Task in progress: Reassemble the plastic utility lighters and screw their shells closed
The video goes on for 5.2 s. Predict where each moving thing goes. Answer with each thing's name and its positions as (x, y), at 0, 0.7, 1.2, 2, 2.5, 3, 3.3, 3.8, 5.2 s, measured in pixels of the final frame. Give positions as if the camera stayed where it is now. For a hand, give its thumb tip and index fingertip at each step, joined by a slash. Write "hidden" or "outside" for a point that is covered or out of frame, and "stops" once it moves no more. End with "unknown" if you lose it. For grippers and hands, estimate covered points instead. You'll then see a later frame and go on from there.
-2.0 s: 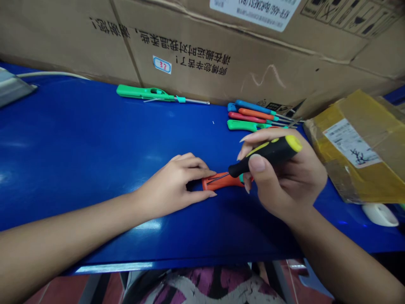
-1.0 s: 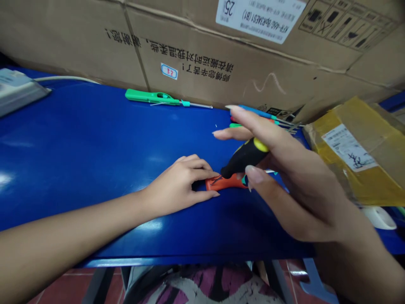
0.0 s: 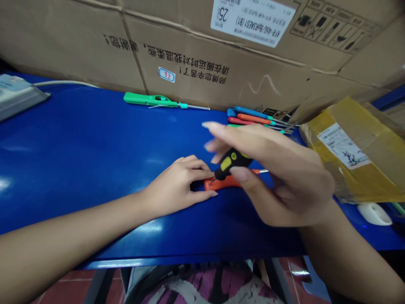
black and yellow screwdriver: (229, 164) (237, 159) (229, 153) (233, 159) (199, 174) (141, 262) (157, 237) (198, 174) (232, 155)
orange utility lighter: (232, 181) (232, 179) (233, 180) (234, 179) (228, 180) (237, 179) (235, 180) (253, 174) (233, 179)
right hand: (231, 173)/(206, 137) (223, 173)/(209, 131) (228, 167)/(207, 133) (233, 177)/(211, 131) (238, 167)/(210, 154) (173, 223)/(148, 219) (154, 263)/(161, 262) (211, 197)/(194, 177) (235, 163)/(216, 129)

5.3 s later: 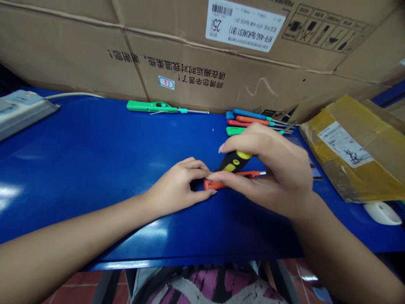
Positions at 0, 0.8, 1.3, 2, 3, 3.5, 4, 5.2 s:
black and yellow screwdriver: (230, 165) (221, 161) (223, 161) (222, 163) (207, 150) stops
orange utility lighter: (235, 178) (230, 181) (231, 181) (228, 182) (215, 183) (197, 156) (212, 168) (217, 178)
left hand: (214, 189)/(216, 181) (214, 189)/(216, 183) (215, 189)/(215, 183) (214, 189)/(216, 182) (212, 196)/(210, 178) (189, 163)/(191, 157) (202, 179)/(208, 166) (212, 185)/(219, 179)
right hand: (219, 171)/(213, 150) (221, 169)/(201, 142) (223, 167)/(205, 142) (225, 170)/(204, 145) (217, 152)/(212, 148) (243, 164)/(234, 155) (239, 170)/(237, 163) (230, 181)/(225, 178)

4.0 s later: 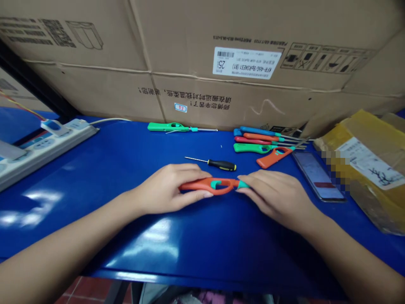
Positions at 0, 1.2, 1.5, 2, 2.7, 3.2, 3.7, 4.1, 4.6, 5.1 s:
orange utility lighter: (216, 186) (221, 196) (220, 205) (222, 194) (269, 138) (267, 136) (264, 146) stops
green lighter base shell: (169, 128) (169, 128) (169, 128) (169, 128) (169, 128) (169, 128) (174, 126) (166, 138) (185, 166) (214, 208)
green lighter cover shell: (169, 127) (169, 127) (169, 127) (169, 127) (169, 127) (169, 127) (174, 125) (165, 136) (185, 165) (212, 205)
metal lighter nozzle with wired igniter: (200, 129) (200, 129) (200, 129) (200, 129) (200, 129) (200, 129) (200, 128) (197, 134) (220, 162) (256, 207)
left hand: (207, 196)/(214, 183) (217, 201)/(226, 196) (225, 212)/(215, 209) (228, 204)/(213, 204) (263, 143)/(267, 135) (265, 140)/(266, 135) (180, 132)/(176, 126) (172, 140)/(167, 139) unknown
right hand: (244, 188)/(242, 181) (236, 199)/(232, 195) (229, 206)/(231, 212) (239, 195)/(238, 197) (262, 170)/(252, 159) (256, 170)/(248, 155) (250, 172)/(242, 161) (249, 176)/(240, 166) (251, 180)/(240, 172) (242, 230)/(236, 201)

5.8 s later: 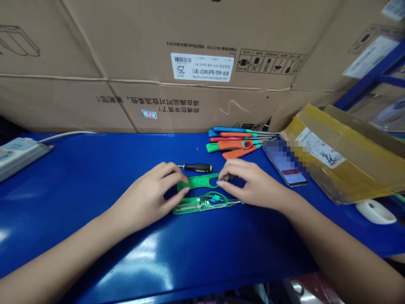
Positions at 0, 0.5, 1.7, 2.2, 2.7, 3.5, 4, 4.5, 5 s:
green lighter base shell: (202, 204) (203, 204) (203, 209) (202, 215) stops
green lighter cover shell: (201, 182) (200, 181) (202, 181) (199, 181) (201, 171) (199, 170) (200, 176) (197, 168) (197, 167)
teal lighter trigger: (216, 198) (213, 180) (214, 182) (213, 181) (216, 183) (220, 185) (231, 186) (231, 187) (225, 179)
metal lighter nozzle with wired igniter: (237, 202) hidden (243, 191) (236, 201) stops
clear lighter gas tank: (189, 205) (192, 203) (193, 192) (184, 196) stops
left hand: (188, 191)/(189, 184) (193, 206)/(193, 205) (197, 223)/(194, 208) (185, 182)/(184, 177) (182, 173)/(181, 166) (183, 175)/(179, 169) (185, 178)/(180, 173) (183, 173)/(180, 166) (189, 195)/(193, 189)
right hand: (218, 185)/(217, 182) (217, 186)/(214, 183) (236, 192)/(236, 188) (223, 178)/(222, 177) (224, 174)/(226, 162) (228, 185)/(217, 185) (238, 185)/(225, 184) (232, 177)/(220, 170) (226, 183)/(225, 181)

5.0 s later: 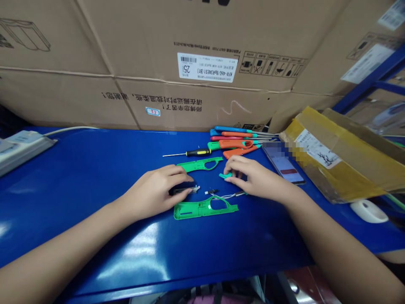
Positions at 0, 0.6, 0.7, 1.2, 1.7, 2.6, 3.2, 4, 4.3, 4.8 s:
green lighter base shell: (204, 209) (204, 209) (204, 209) (204, 209) (204, 209) (204, 207) (210, 208) (213, 208) (211, 209) (209, 209)
teal lighter trigger: (227, 176) (225, 173) (225, 173) (214, 186) (212, 186) (219, 193) (239, 170) (233, 192) (227, 203) (222, 204)
metal lighter nozzle with wired igniter: (240, 194) (240, 194) (240, 194) (240, 194) (240, 194) (240, 194) (249, 191) (246, 204) (250, 198) (241, 204)
left hand: (192, 190)/(195, 185) (194, 194)/(199, 190) (196, 193)/(201, 189) (216, 187)/(212, 174) (212, 193)/(210, 178) (213, 205)/(219, 185) (210, 193)/(214, 191) (217, 204)/(219, 202) (212, 201)/(218, 199) (211, 203)/(218, 199)
right hand: (227, 180)/(226, 178) (226, 175)/(222, 176) (226, 174)/(222, 174) (216, 193)/(210, 185) (212, 191)/(210, 183) (218, 208)/(220, 187) (236, 180)/(236, 169) (238, 197)/(230, 191) (234, 208)/(223, 203) (228, 210)/(220, 204)

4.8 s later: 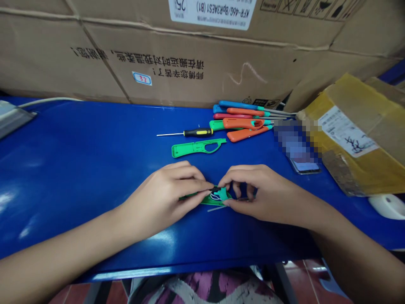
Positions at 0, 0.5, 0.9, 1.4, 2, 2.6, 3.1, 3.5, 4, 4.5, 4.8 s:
teal lighter trigger: (221, 194) (220, 193) (219, 197) (219, 192) (214, 194) (213, 195) (214, 193) (216, 194) (216, 195) (218, 198) (223, 196)
left hand: (208, 193)/(217, 189) (209, 192)/(224, 191) (208, 191)/(218, 188) (210, 189)/(217, 188) (203, 206)/(212, 193) (202, 203)/(213, 198) (202, 203)/(211, 196) (201, 202)/(210, 196) (201, 203)/(210, 196) (201, 203)/(208, 196) (201, 203)/(207, 192)
right hand: (228, 201)/(219, 193) (223, 200)/(217, 192) (222, 203)/(217, 197) (221, 200)/(218, 194) (215, 200)/(214, 197) (216, 198)/(212, 196) (217, 197)/(215, 192) (222, 197)/(219, 191) (222, 198)/(216, 195) (226, 203)/(219, 198) (228, 201)/(224, 195)

